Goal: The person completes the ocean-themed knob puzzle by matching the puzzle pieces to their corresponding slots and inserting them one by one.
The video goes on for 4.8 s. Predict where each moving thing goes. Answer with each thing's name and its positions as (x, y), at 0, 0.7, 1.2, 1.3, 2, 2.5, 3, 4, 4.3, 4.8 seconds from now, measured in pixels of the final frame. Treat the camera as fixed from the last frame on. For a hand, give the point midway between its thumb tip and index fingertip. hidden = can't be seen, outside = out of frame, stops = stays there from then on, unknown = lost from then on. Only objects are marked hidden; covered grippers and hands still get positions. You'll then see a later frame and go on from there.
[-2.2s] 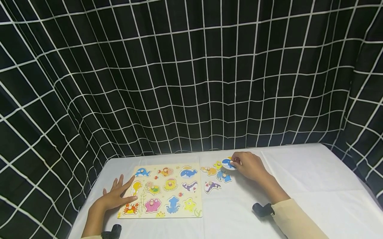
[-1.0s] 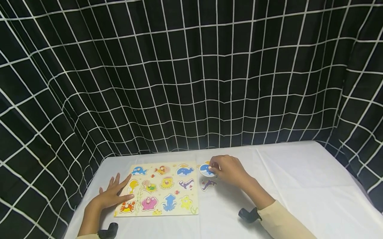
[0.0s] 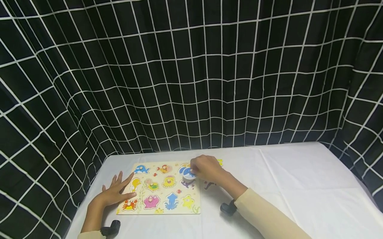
right hand: (199, 165) (195, 163) (194, 163) (193, 163) (194, 163) (195, 163) (200, 163) (217, 176) (215, 175) (217, 178)

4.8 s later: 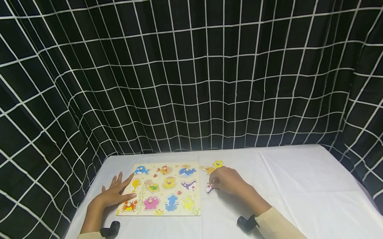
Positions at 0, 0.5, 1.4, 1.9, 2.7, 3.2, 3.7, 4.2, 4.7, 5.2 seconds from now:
purple dolphin puzzle piece: (211, 188) (213, 186) (214, 186) (210, 186) (193, 185) (188, 185) stops
right hand: (218, 179) (222, 178) (223, 179) (219, 179) (205, 180) (199, 180) (196, 180) (196, 180) (197, 180) (211, 173)

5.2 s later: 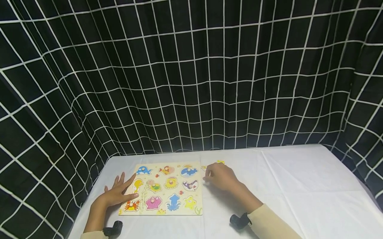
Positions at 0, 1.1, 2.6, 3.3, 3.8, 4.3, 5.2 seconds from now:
blue squid puzzle piece: hidden (224, 175) (221, 179) (211, 179) (203, 184) (194, 191) (177, 200)
right hand: (212, 173) (230, 169) (228, 173) (218, 172) (211, 176) (203, 182) (188, 190)

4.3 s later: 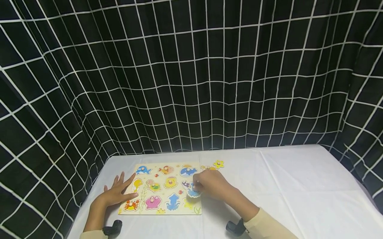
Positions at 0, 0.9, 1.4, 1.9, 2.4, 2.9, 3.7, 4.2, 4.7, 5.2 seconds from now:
blue squid puzzle piece: (194, 191) (177, 200) (174, 202) stops
right hand: (203, 181) (187, 189) (183, 191) (182, 191) (181, 192) (181, 193) (188, 183) (198, 170) (210, 160) (215, 161)

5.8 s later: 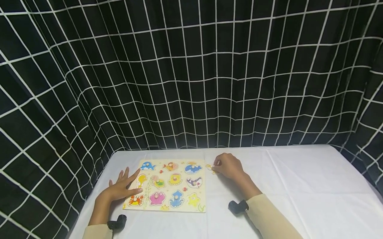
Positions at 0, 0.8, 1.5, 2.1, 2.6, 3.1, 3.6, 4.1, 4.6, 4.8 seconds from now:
orange seahorse puzzle piece: (211, 168) (211, 168) (213, 174) (215, 175) (215, 175) (214, 173) (204, 172) (182, 186) (165, 187) (158, 186)
right hand: (220, 163) (220, 163) (222, 168) (222, 169) (222, 169) (221, 167) (213, 167) (193, 177) (177, 179) (171, 178)

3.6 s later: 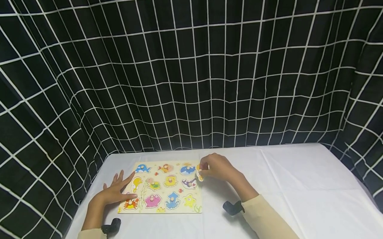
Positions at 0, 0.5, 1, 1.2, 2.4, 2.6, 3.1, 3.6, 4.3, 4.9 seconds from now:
orange seahorse puzzle piece: (199, 173) (178, 187) (160, 189) (153, 188) (136, 185) stops
right hand: (208, 168) (188, 178) (172, 180) (166, 179) (150, 177) (150, 177) (149, 177) (153, 173) (177, 169) (196, 162)

